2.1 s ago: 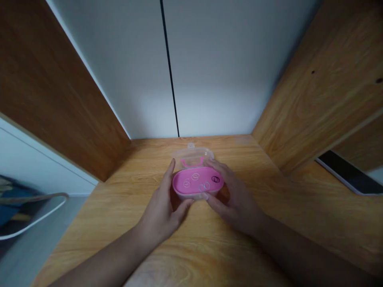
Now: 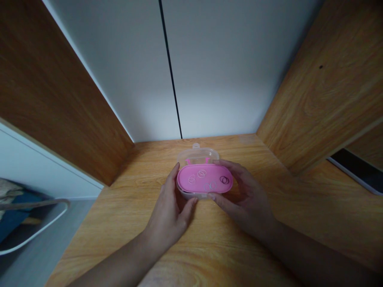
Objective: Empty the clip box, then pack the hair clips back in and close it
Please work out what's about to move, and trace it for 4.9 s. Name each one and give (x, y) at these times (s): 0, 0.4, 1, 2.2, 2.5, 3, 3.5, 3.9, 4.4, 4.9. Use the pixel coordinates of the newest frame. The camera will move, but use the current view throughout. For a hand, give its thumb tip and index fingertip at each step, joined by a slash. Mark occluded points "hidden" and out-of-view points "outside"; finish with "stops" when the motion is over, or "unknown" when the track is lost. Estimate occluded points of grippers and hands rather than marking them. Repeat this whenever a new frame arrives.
pink oval tray: (205, 179) (207, 179) (198, 202) (185, 206) (187, 210) (194, 212) (191, 197) (205, 184) (192, 206) (160, 173)
clear plastic box with pink handle: (198, 164) (198, 163) (196, 175) stops
bunch of small hair elastics: (207, 179) (210, 180) (204, 204) (189, 221) stops
left hand: (193, 198)/(179, 165) (195, 198)/(179, 165) (172, 191)/(175, 177) (173, 200)/(174, 204) (171, 203)/(170, 209) (176, 201)/(182, 200) (169, 204)/(165, 187) (190, 221)/(196, 208) (201, 223)/(196, 194) (164, 179)/(156, 165)
right hand: (212, 192)/(219, 164) (214, 193)/(222, 166) (207, 217)/(210, 191) (208, 209)/(206, 209) (208, 210)/(207, 213) (212, 207)/(209, 190) (206, 212)/(211, 183) (214, 198)/(224, 169) (214, 221)/(215, 177) (218, 188)/(219, 168)

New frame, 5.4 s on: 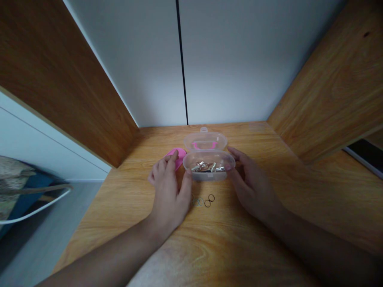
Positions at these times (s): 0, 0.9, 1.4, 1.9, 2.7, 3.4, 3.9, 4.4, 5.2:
pink oval tray: (172, 159) (169, 164) (169, 164) (169, 164) (169, 164) (168, 162) (167, 161) (159, 162) (161, 163)
clear plastic box with pink handle: (208, 158) (212, 159) (209, 163) (214, 164) (215, 153) (211, 150) (208, 153) (207, 156) (207, 152)
black snap hair clip: hidden (200, 162) (204, 175) (209, 188) stops
black snap hair clip: hidden (204, 164) (208, 174) (212, 186) stops
left hand: (186, 169)/(181, 153) (194, 175)/(191, 156) (190, 177)/(196, 153) (189, 178)/(197, 152) (192, 172)/(186, 147) (189, 168)/(181, 150) (186, 166)/(179, 152) (186, 165)/(179, 154) (198, 180)/(190, 152)
right hand: (225, 163)/(226, 150) (228, 170)/(229, 141) (232, 172)/(224, 152) (230, 177)/(233, 157) (234, 171)/(245, 144) (227, 165)/(224, 149) (225, 166)/(220, 163) (226, 166)/(222, 161) (227, 165)/(225, 145)

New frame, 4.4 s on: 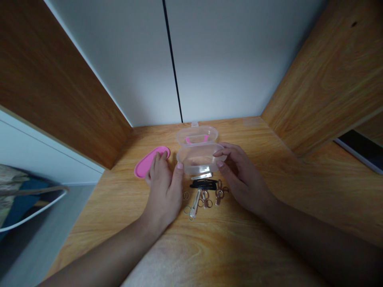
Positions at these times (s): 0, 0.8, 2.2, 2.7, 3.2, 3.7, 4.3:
black snap hair clip: (202, 186) (202, 186) (204, 184) (203, 178) (207, 179) (205, 175) (200, 166)
black snap hair clip: (205, 183) (205, 183) (209, 183) (208, 179) (210, 174) (209, 174) (206, 163)
left hand: (179, 163)/(172, 153) (192, 178)/(182, 150) (199, 185)/(201, 184) (196, 177)/(201, 176) (205, 185)/(206, 179) (197, 178)/(200, 178) (186, 169)/(188, 167)
right hand: (220, 162)/(215, 157) (220, 162)/(218, 141) (226, 165)/(222, 166) (216, 181)/(207, 173) (217, 174)/(213, 169) (215, 179)/(216, 176) (221, 168)/(217, 167)

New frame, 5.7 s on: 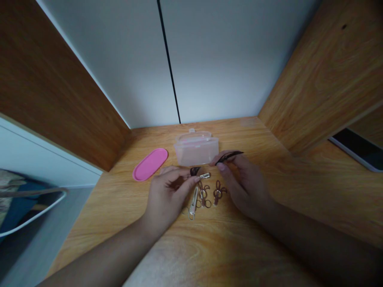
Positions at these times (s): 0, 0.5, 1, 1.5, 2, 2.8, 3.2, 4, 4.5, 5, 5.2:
clear plastic box with pink handle: (197, 149) (197, 149) (197, 149) (197, 149) (197, 149) (197, 149) (197, 149) (198, 152) (196, 152) (196, 152) (183, 144)
black snap hair clip: (194, 171) (194, 168) (192, 160) (190, 158) (190, 162) (180, 149) (173, 143) (190, 155) (189, 165) (188, 164) (177, 154)
black snap hair clip: (229, 156) (216, 156) (215, 157) (213, 157) (212, 155) (215, 155) (223, 138) (210, 157) (205, 160) (206, 159) (191, 149)
left hand: (197, 177)/(198, 177) (196, 179)/(190, 181) (198, 184)/(206, 172) (198, 183)/(203, 172) (193, 176)/(194, 176) (174, 160)/(171, 158) (166, 154)/(162, 152) (177, 163)/(177, 163) (180, 165)/(185, 162) (192, 172)/(190, 159) (181, 164)/(176, 152)
right hand: (219, 165)/(215, 164) (218, 174)/(227, 165) (216, 183)/(205, 176) (213, 181)/(204, 176) (214, 178)/(202, 171) (224, 157)/(221, 154) (234, 147)/(234, 143) (225, 154)/(219, 154) (219, 158)/(215, 156) (221, 158)/(213, 153) (223, 159)/(218, 146)

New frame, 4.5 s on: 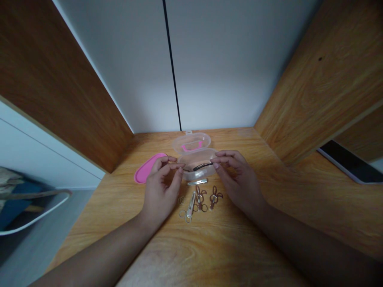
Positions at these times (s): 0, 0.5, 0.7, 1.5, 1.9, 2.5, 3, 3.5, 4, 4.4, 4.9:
clear plastic box with pink handle: (195, 158) (195, 158) (183, 150) (191, 154) stops
black snap hair clip: (187, 170) (187, 169) (178, 159) (184, 165) (186, 167) hidden hidden hidden hidden hidden hidden
black snap hair clip: (203, 166) (203, 165) (190, 155) (197, 162) (201, 164) stops
silver metal hair clip: (191, 205) (191, 205) (191, 205) (191, 205) (191, 205) (191, 205) (190, 211) (196, 219) (194, 206) (203, 182) (182, 169)
left hand: (180, 169)/(184, 167) (190, 177)/(189, 165) (180, 168)/(177, 157) (182, 170)/(181, 157) (184, 173)/(186, 162) (181, 174)/(179, 157) (176, 173)/(174, 161) (180, 178)/(184, 179) (179, 179)/(185, 183) (193, 187)/(200, 188) (175, 178)/(182, 176)
right hand: (216, 164)/(212, 162) (217, 165)/(210, 159) (219, 165)/(215, 153) (216, 172)/(209, 171) (211, 180)/(203, 180) (207, 195)/(197, 197) (195, 212)/(187, 215) (197, 229)/(194, 215) (195, 209)/(201, 206) (205, 187)/(207, 179) (203, 185)/(198, 181)

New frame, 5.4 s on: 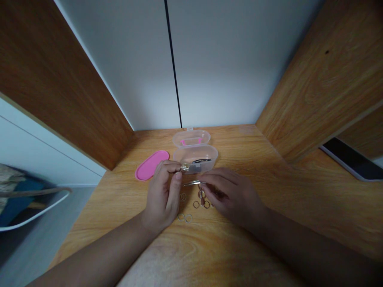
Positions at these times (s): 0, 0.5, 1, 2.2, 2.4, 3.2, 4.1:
silver metal hair clip: (183, 168) (204, 179) (200, 182) (189, 161) (191, 162) (187, 158) (189, 164)
silver metal hair clip: (193, 183) (209, 177) (212, 181) (211, 158) (213, 158) (208, 156) (202, 158)
left hand: (178, 174)/(184, 174) (202, 188)/(206, 184) (199, 186)/(204, 184) (193, 181)/(202, 174) (194, 181)/(204, 175) (192, 175)/(198, 171) (192, 177)/(196, 170)
right hand: (205, 186)/(199, 181) (213, 184)/(213, 178) (212, 184)/(205, 181) (213, 179)/(201, 170) (214, 179)/(203, 174) (215, 174)/(204, 167) (222, 168)/(212, 162)

